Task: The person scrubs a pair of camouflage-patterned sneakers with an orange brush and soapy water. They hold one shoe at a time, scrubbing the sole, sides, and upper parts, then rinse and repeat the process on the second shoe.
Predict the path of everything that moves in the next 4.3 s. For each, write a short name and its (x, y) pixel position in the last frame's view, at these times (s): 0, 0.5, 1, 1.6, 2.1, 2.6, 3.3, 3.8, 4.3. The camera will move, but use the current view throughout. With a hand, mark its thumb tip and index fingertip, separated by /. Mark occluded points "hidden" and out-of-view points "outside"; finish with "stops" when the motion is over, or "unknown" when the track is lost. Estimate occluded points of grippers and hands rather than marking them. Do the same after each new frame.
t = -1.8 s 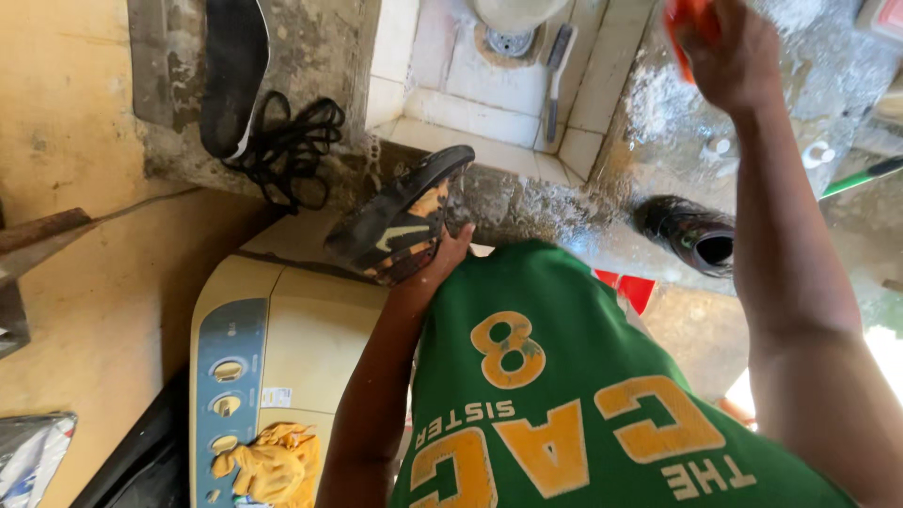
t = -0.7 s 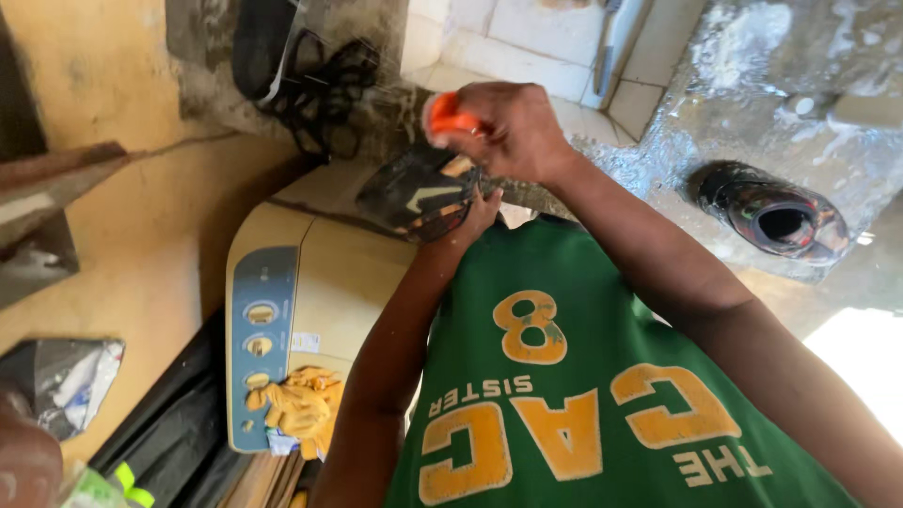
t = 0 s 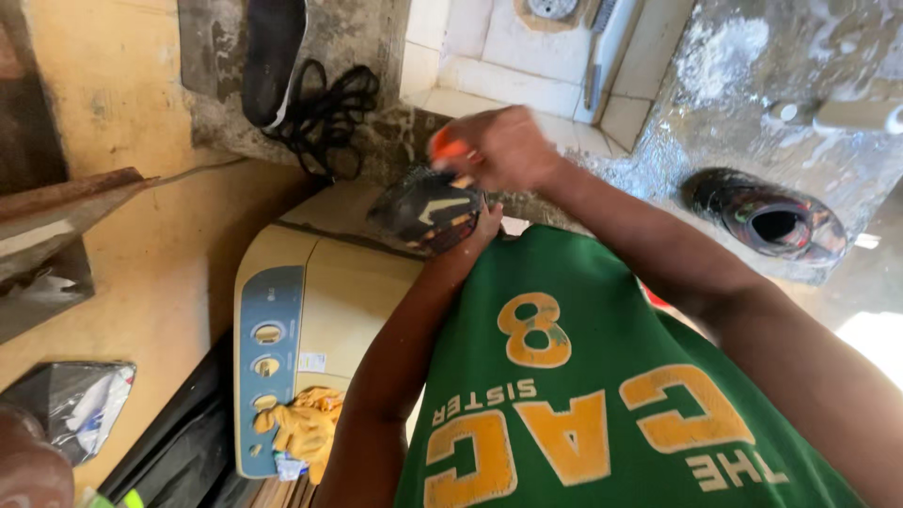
camouflage sneaker: (427, 206) (432, 194) (421, 202) (457, 146) (459, 143) (454, 151) (451, 150) (454, 146) (451, 129)
orange scrub brush: (450, 147) (496, 114) (451, 136) (521, 82) (553, 90) (510, 72) (510, 96) (493, 125) hidden
left hand: (510, 181)/(469, 146) (510, 181)/(469, 147) (509, 190)/(462, 151) (501, 156)/(496, 141) (472, 130)/(481, 126) (464, 128)/(475, 127) (447, 108)/(459, 129) (432, 85)/(459, 100) (379, 98)/(453, 83)
right hand: (455, 142)/(455, 133) (451, 139)/(452, 126) (433, 148)/(442, 132) (475, 75)/(497, 72) (492, 56)/(505, 76) (494, 51)/(493, 56) (479, 119)/(486, 106) (467, 122)/(470, 104) (451, 33)/(468, 20)

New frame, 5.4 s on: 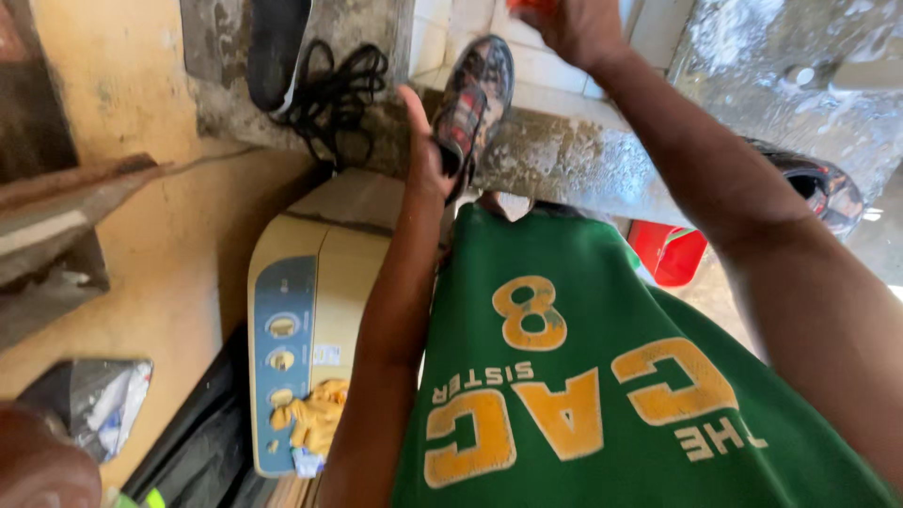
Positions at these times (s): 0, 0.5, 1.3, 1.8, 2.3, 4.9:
camouflage sneaker: (468, 113) (440, 178) (425, 191) (431, 162) (445, 121) (465, 125)
orange scrub brush: hidden hidden (520, 69) (535, 21) (562, 52) outside
left hand: (404, 84)/(482, 85) (543, 193)/(492, 133) (510, 198)/(461, 160) (449, 149)/(453, 140) (427, 119)/(430, 95) (498, 178)/(435, 84)

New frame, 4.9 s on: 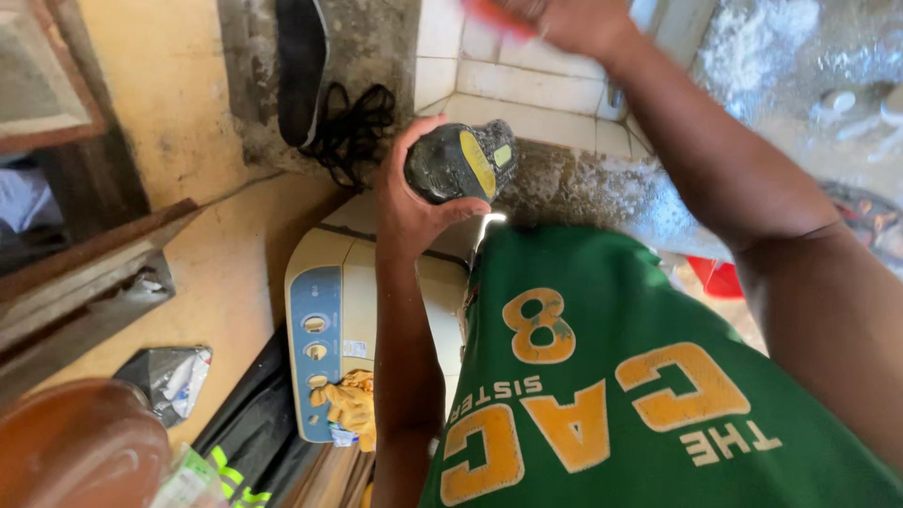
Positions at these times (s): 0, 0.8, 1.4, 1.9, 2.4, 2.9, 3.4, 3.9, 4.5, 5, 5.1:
camouflage sneaker: (460, 161) (405, 123) (422, 163) (422, 166) (402, 157) (427, 166) (424, 173) (420, 174) (420, 173) (427, 165) (429, 167)
orange scrub brush: (499, 14) (410, 147) (462, 135) (479, 164) (436, 135) (481, 149) (457, 118) (418, 66) (479, 126) hidden hidden
left hand: (490, 211)/(434, 121) (454, 191)/(403, 99) (408, 198)/(381, 125) (419, 200)/(387, 128) (416, 193)/(385, 112) (409, 195)/(377, 125) (389, 190)/(363, 153) (378, 182)/(355, 149) (380, 181)/(356, 147) (392, 177)/(367, 141) (393, 179)/(369, 144)
right hand: (455, 41)/(448, 30) (435, 154)/(445, 138) (454, 157)/(462, 145) (447, 181)/(449, 158) (437, 162)/(452, 146) (461, 165)/(472, 153) unknown

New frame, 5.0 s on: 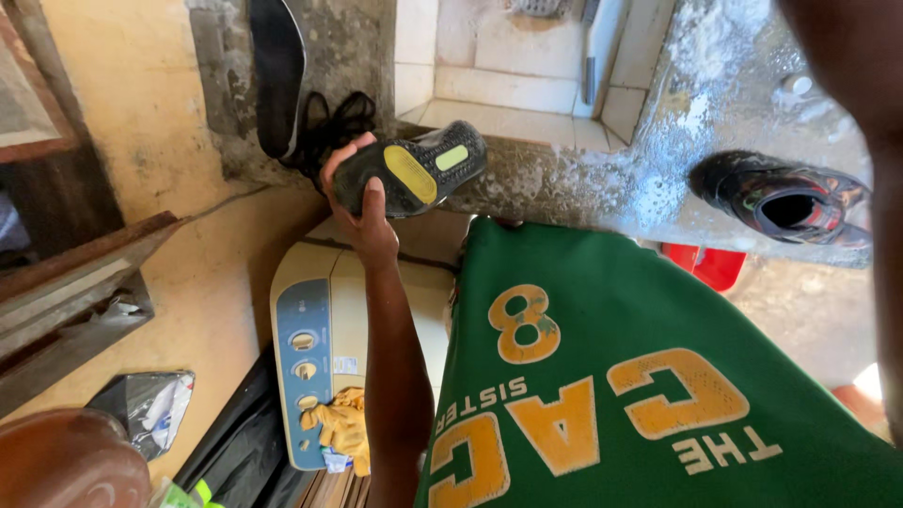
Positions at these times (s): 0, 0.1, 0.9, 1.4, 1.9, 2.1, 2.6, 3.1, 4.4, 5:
camouflage sneaker: (411, 171) (413, 173) (406, 172) (397, 173) (395, 187) (396, 186) (395, 182) (375, 185) (393, 154) (408, 197)
orange scrub brush: hidden hidden hidden (440, 130) (443, 157) (432, 152) (453, 167) (396, 164) (395, 184) (428, 147)
left hand: (376, 185)/(349, 149) (377, 186)/(351, 152) (371, 187)/(343, 151) (364, 179)/(341, 142) (365, 195)/(340, 161) (369, 195)/(341, 160) (365, 189)/(338, 153) (369, 187)/(344, 152) (369, 177)/(344, 135) (387, 207)/(357, 169)
right hand: (687, 49)/(705, 34) (710, 51)/(725, 42) (689, 11)/(698, 27) (441, 149)/(443, 137) (433, 176)/(435, 160) (434, 173)/(435, 158) (422, 195)/(428, 178) (408, 187)/(408, 169) (408, 193)/(416, 183) (433, 159)/(432, 145)

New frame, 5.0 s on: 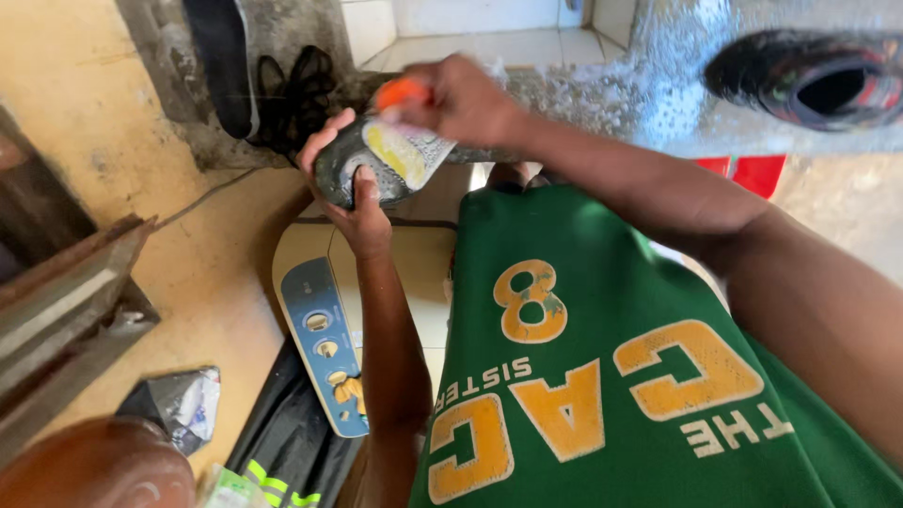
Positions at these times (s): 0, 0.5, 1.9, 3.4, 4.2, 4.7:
camouflage sneaker: (388, 155) (402, 149) (359, 94) (390, 154) (405, 149) (392, 149)
orange scrub brush: (402, 96) (447, 49) (327, 124) outside (442, 42) (406, 162)
left hand: (367, 171)/(326, 134) (381, 184)/(341, 151) (260, 114)/(273, 102) (341, 192)/(317, 162) (383, 194)/(343, 173) (377, 192)/(336, 173)
right hand: (410, 108)/(407, 93) (419, 77)/(435, 63) (372, 139)/(369, 115) (460, 31)/(464, 20) (424, 91)/(431, 72) (420, 148)/(419, 129)

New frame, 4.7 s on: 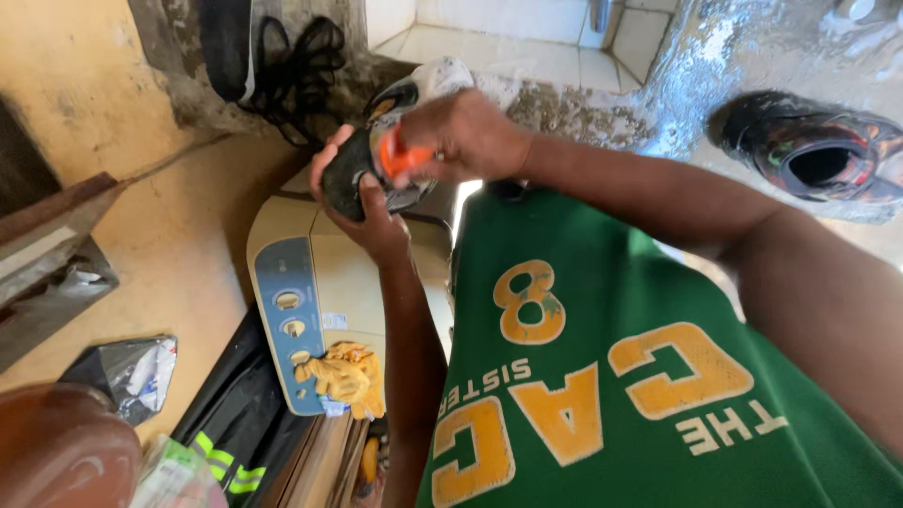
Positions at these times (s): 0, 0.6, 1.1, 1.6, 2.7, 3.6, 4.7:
camouflage sneaker: (392, 138) (399, 145) (428, 114) (427, 84) (374, 93) (362, 81) (423, 122)
orange scrub brush: (405, 154) (488, 14) outside outside (416, 84) (404, 95) (454, 25)
left hand: (371, 180)/(330, 154) (365, 188)/(326, 155) (442, 199)/(400, 171) (450, 129)/(380, 17) (418, 115)/(322, 48) (424, 110)/(323, 43) (442, 150)/(388, 77)
right hand: (422, 143)/(423, 123) (470, 44)/(485, 28) (441, 27)/outside (436, 125)/outside (413, 120)/(421, 93) (412, 129)/(429, 103) (420, 71)/(428, 35)

